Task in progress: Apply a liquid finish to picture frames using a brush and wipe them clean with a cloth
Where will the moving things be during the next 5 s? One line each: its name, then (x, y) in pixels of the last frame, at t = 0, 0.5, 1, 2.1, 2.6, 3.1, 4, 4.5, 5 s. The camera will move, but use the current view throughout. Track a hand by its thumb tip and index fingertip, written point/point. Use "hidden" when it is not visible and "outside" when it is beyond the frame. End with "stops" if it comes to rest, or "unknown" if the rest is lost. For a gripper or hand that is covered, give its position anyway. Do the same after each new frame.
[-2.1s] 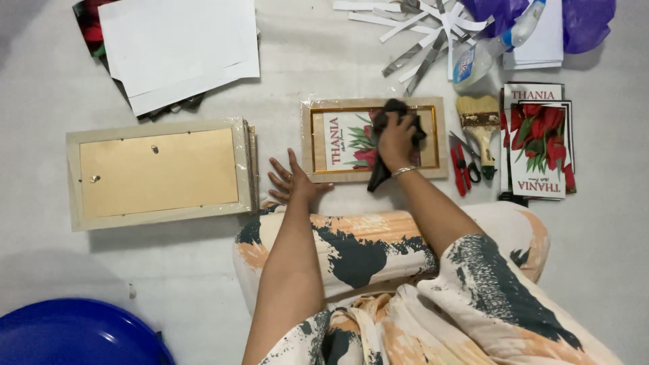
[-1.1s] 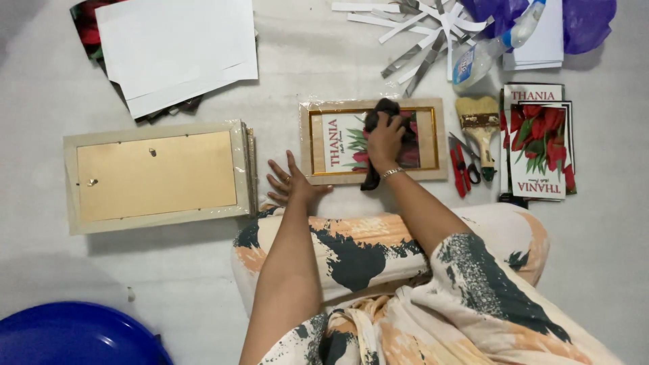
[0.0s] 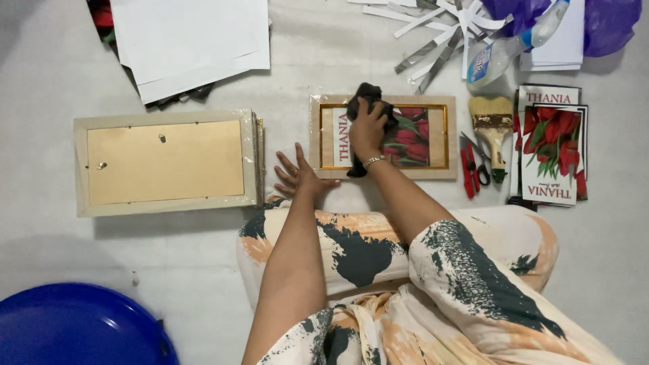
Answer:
black and yellow cloth: (368, 120) (421, 145) (337, 167) (498, 133) (498, 141) (498, 141) (498, 141) (498, 141) (477, 132)
right hand: (359, 123)/(360, 99) (433, 133)/(433, 114) (333, 171)/(320, 155) (467, 122)/(463, 110) (406, 121)/(400, 111) (398, 116)/(407, 97) (369, 117)/(370, 103) (435, 98)/(438, 90) (479, 123)/(486, 105)

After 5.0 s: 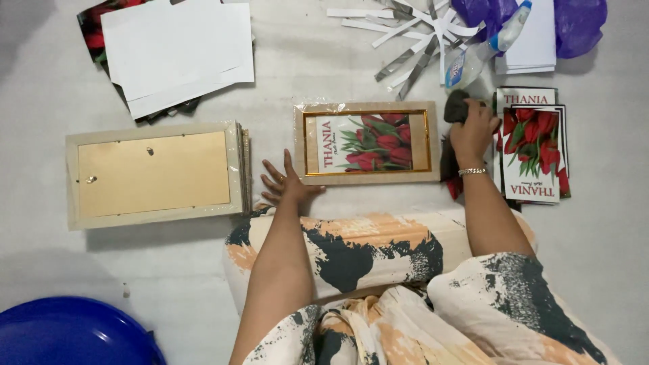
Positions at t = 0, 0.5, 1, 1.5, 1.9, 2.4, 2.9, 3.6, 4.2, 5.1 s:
black and yellow cloth: (457, 130) (350, 147) (412, 124) (393, 121) (362, 122) (386, 126) (348, 143) (402, 153) (395, 155) (334, 129)
right hand: (461, 121)/(468, 103) (321, 170)/(327, 142) (393, 126)/(397, 108) (378, 122)/(378, 105) (342, 123)/(346, 107) (375, 131)/(371, 113) (330, 152)/(330, 133) (385, 169)/(379, 157) (385, 171)/(380, 162) (324, 137)/(317, 128)

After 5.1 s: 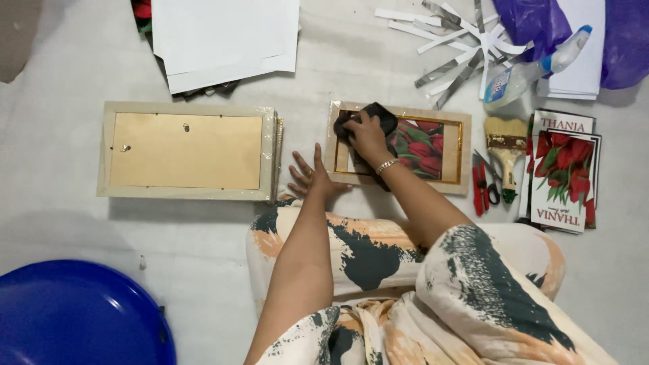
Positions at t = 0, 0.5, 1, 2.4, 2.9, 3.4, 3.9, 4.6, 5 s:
black and yellow cloth: (367, 130) (391, 139) (418, 173) (445, 147) (461, 167) (463, 174) (456, 149) (408, 171) (369, 166)
right hand: (352, 137)/(346, 127) (379, 151)/(372, 141) (403, 179)/(396, 169) (428, 137)/(427, 125) (447, 158)/(446, 146) (448, 168)/(450, 155) (457, 126)/(465, 117) (393, 179)/(387, 169) (357, 181)/(351, 174)

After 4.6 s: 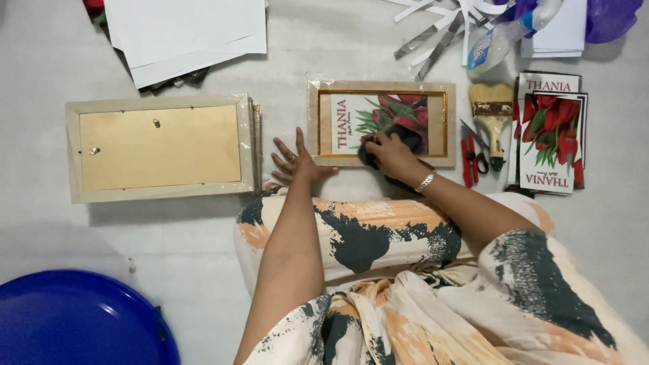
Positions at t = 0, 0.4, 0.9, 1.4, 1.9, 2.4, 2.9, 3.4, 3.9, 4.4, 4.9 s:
black and yellow cloth: (392, 151) (352, 148) (350, 151) (450, 156) (451, 144) (447, 126) (393, 101) (327, 136) (335, 112) (334, 110) (385, 142)
left hand: (334, 172)/(296, 129) (327, 174)/(296, 130) (330, 173)/(296, 130) (333, 174)/(295, 130) (334, 175)/(296, 131) (336, 175)/(299, 131) (335, 175)/(297, 131) (330, 178)/(298, 142) (335, 175)/(301, 132) stops
right hand: (378, 160)/(371, 150) (341, 165)/(334, 159) (335, 161)/(328, 157) (440, 162)/(433, 153) (443, 127)/(443, 120) (438, 114)/(438, 105) (370, 107)/(367, 95) (319, 149)/(309, 143) (318, 107)/(316, 98) (315, 100)/(314, 90) (373, 149)/(367, 134)

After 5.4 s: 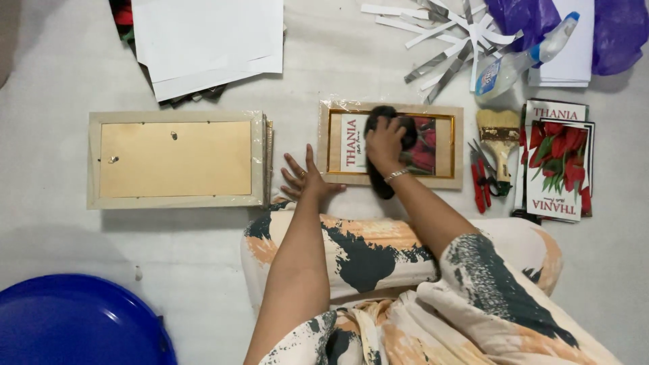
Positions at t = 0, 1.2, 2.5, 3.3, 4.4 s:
black and yellow cloth: (387, 144) (354, 177) (439, 161) (378, 128) (428, 142)
right hand: (369, 133)/(379, 120) (349, 160)/(345, 141) (422, 157)/(421, 137) (352, 124)/(344, 108) (423, 138)/(419, 116)

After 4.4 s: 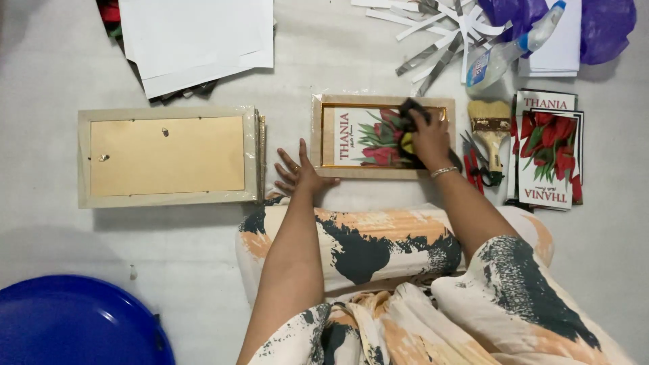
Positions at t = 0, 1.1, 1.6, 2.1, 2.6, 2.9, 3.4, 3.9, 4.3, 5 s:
black and yellow cloth: (422, 137) (418, 162) (460, 152) (441, 156) (427, 165) (431, 171) (422, 167) (354, 176) (398, 169) (423, 152)
wooden picture frame with tulip print: (383, 137) (383, 137) (378, 133) (376, 124) (380, 130) (380, 133) (383, 147) stops
left hand: (337, 183)/(300, 140) (332, 178)/(299, 140) (323, 164)/(307, 147) (328, 153)/(307, 143) (327, 168)/(306, 149) (319, 145)/(319, 149) (312, 154)/(323, 151) (305, 152)/(311, 151) stops
right hand: (417, 133)/(413, 111) (415, 157)/(414, 140) (467, 147)/(474, 122) (450, 139)/(462, 134) (427, 152)/(444, 139) (434, 161)/(450, 148) (420, 158)/(437, 150) (356, 181)/(351, 158) (399, 160)/(410, 148) (425, 139)/(435, 123)

